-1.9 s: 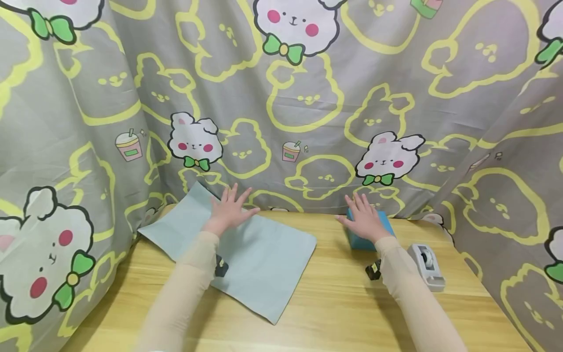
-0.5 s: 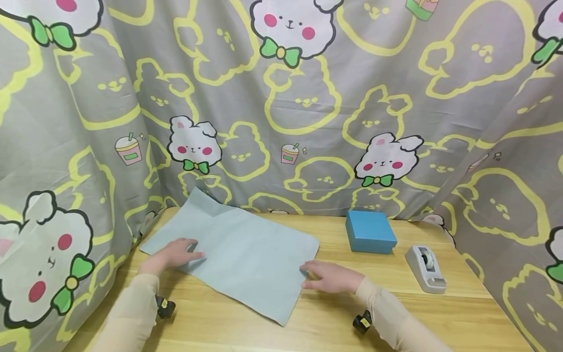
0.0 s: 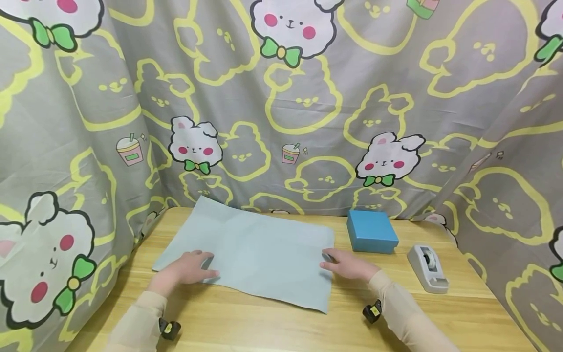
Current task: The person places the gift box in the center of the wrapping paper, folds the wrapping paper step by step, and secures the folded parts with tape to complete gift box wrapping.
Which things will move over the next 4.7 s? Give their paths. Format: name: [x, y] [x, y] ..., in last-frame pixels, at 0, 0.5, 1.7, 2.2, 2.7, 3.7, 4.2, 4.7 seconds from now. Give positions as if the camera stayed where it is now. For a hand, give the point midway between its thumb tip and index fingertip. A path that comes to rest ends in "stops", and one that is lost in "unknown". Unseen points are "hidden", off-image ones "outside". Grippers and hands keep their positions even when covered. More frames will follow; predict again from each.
light blue wrapping paper: [253, 255] [267, 258] stops
left hand: [213, 267] [227, 286] [223, 271] [238, 239] [268, 212] [338, 225] [362, 241] [362, 239]
right hand: [322, 259] [336, 255] [337, 273] [351, 253] [382, 226] [400, 233] stops

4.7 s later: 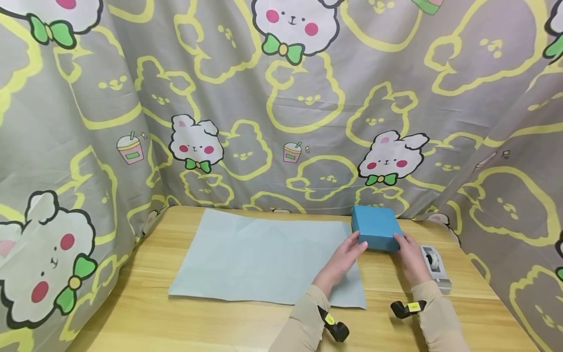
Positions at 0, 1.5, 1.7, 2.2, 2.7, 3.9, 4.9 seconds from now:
blue gift box: [376, 228] [319, 229] [304, 231] [280, 241] [274, 250] stops
left hand: [365, 239] [296, 240] [281, 244] [254, 247] [249, 248] [252, 256] [253, 256]
right hand: [403, 232] [339, 236] [323, 241] [298, 248] [293, 256] [333, 235] [354, 250]

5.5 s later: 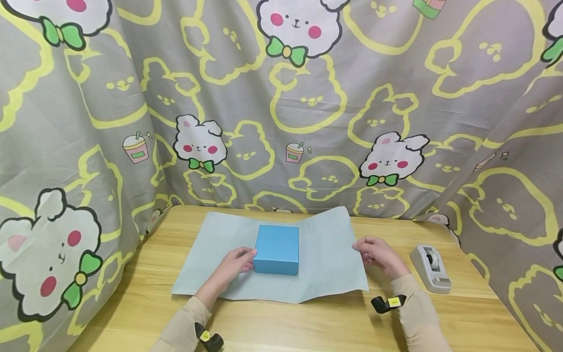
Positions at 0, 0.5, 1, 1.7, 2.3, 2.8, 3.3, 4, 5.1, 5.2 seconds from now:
light blue wrapping paper: [274, 258] [273, 257] [265, 257] [256, 258] stops
left hand: [255, 254] [255, 254] [256, 254] [255, 247] [277, 213] [279, 215] [270, 218] [258, 226] [257, 236] [257, 237]
right hand: [357, 249] [346, 236] [318, 223] [289, 221] [282, 226] [278, 229] [284, 230] [295, 237] [296, 236] [297, 230]

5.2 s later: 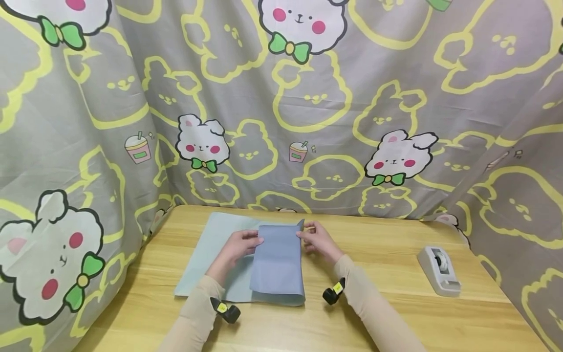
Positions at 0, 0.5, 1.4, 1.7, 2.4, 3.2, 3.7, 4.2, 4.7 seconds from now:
right hand: [301, 231] [299, 213] [299, 212] [304, 218] [301, 222] [298, 270] [299, 294] [303, 252] [306, 250]

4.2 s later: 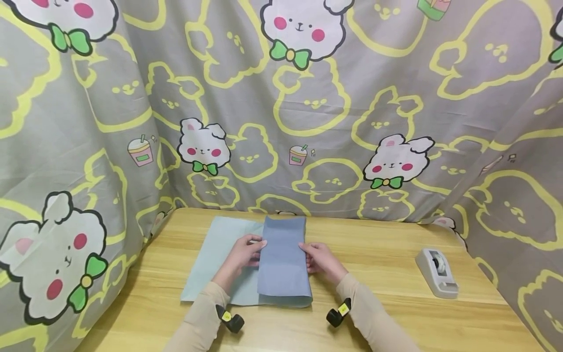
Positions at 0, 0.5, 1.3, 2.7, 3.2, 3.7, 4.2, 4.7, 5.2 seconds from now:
light blue wrapping paper: [263, 261] [266, 261] [265, 261] [265, 260] [266, 257] [272, 255] [284, 259] [288, 260] [289, 260]
left hand: [265, 242] [259, 239] [202, 237] [202, 246] [212, 233] [235, 220] [277, 216] [304, 236] [305, 240]
right hand: [303, 254] [306, 252] [307, 252] [307, 253] [306, 252] [307, 253] [307, 252] [306, 252] [308, 242]

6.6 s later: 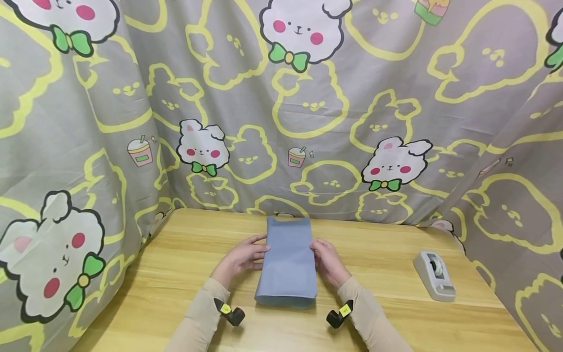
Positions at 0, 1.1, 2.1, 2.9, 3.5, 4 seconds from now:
right hand: [312, 250] [309, 251] [312, 261] [401, 256] [454, 272] unknown

